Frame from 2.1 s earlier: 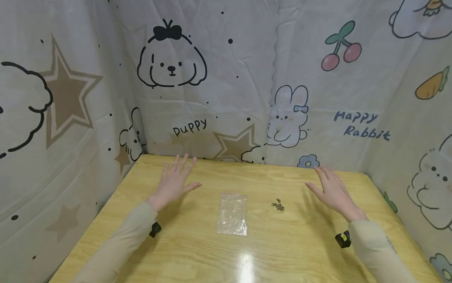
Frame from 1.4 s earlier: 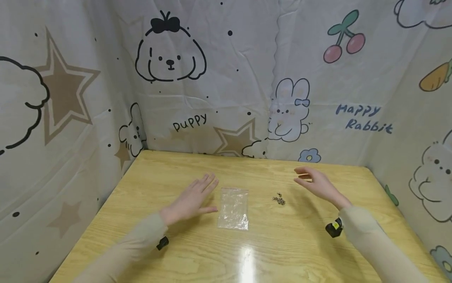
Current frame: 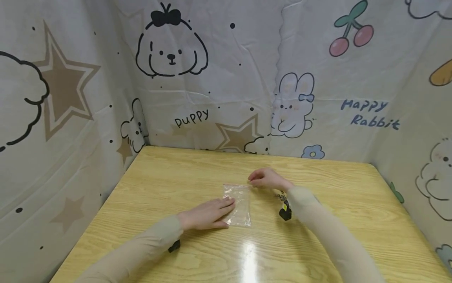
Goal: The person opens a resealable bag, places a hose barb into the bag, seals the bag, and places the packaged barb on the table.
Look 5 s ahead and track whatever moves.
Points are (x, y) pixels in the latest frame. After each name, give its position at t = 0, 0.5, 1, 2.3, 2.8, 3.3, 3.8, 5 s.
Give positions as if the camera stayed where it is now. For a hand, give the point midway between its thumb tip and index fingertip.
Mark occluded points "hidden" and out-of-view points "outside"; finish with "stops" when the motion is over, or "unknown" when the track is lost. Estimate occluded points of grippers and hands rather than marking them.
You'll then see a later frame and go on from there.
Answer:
right hand: (249, 180) (244, 185) (248, 188) (248, 191) (249, 193) (251, 197) (251, 200) (246, 196)

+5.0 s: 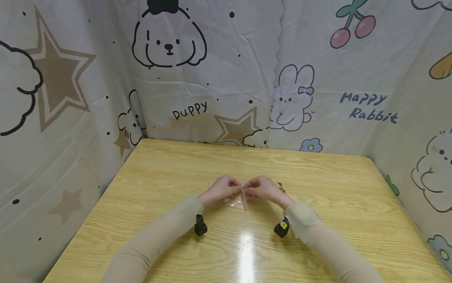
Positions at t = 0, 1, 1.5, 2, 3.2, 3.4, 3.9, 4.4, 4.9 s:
clear resealable plastic bag: (234, 199) (233, 199) (233, 199) (233, 199) (237, 195) (239, 193) stops
left hand: (242, 187) (241, 188) (240, 188) (239, 188) (236, 185) (235, 183) (232, 180) (231, 179) (239, 180)

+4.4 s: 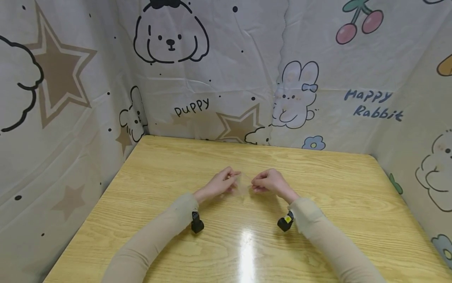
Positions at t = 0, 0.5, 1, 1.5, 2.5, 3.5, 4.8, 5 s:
left hand: (233, 177) (241, 177) (243, 184) (244, 184) (244, 181) stops
right hand: (251, 182) (250, 182) (249, 181) (250, 181) (250, 181) (251, 179) (284, 183) (283, 181)

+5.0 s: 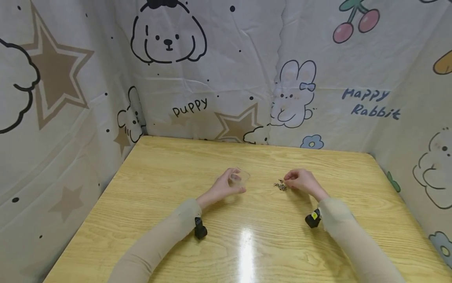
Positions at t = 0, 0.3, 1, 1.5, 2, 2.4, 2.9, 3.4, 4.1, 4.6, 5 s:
small metal hose barb: (280, 181) (280, 181) (280, 180) (280, 181) (280, 181) (280, 180) (273, 171) (253, 168) (240, 171) hidden hidden
right hand: (282, 180) (279, 177) (278, 178) (278, 178) (279, 178) (280, 177) (273, 170) (253, 168) (242, 169) (263, 167) (280, 174)

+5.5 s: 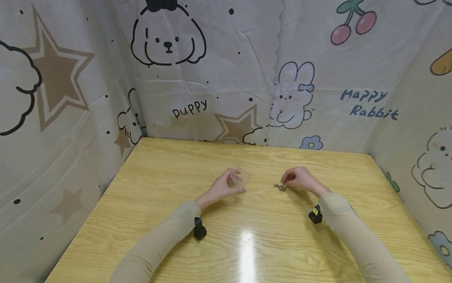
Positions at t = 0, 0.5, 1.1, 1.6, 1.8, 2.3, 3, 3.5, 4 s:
small metal hose barb: (283, 185) (282, 183) (281, 179) (261, 171) (251, 170) (238, 173) hidden hidden hidden
right hand: (282, 182) (280, 182) (279, 177) (260, 171) (251, 169) (241, 171) (266, 174) (284, 184) (283, 186)

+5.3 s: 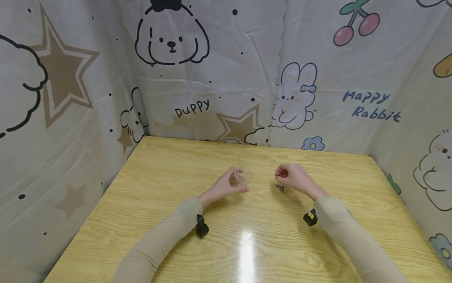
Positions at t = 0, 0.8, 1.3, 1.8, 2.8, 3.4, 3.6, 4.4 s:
small metal hose barb: (276, 177) (240, 171) hidden hidden hidden hidden hidden hidden
small metal hose barb: hidden hidden hidden (282, 186) (282, 185) (269, 173) (260, 171) hidden
right hand: (275, 176) (244, 169) (267, 170) (281, 179) (280, 184) (268, 173) (259, 171) (251, 169)

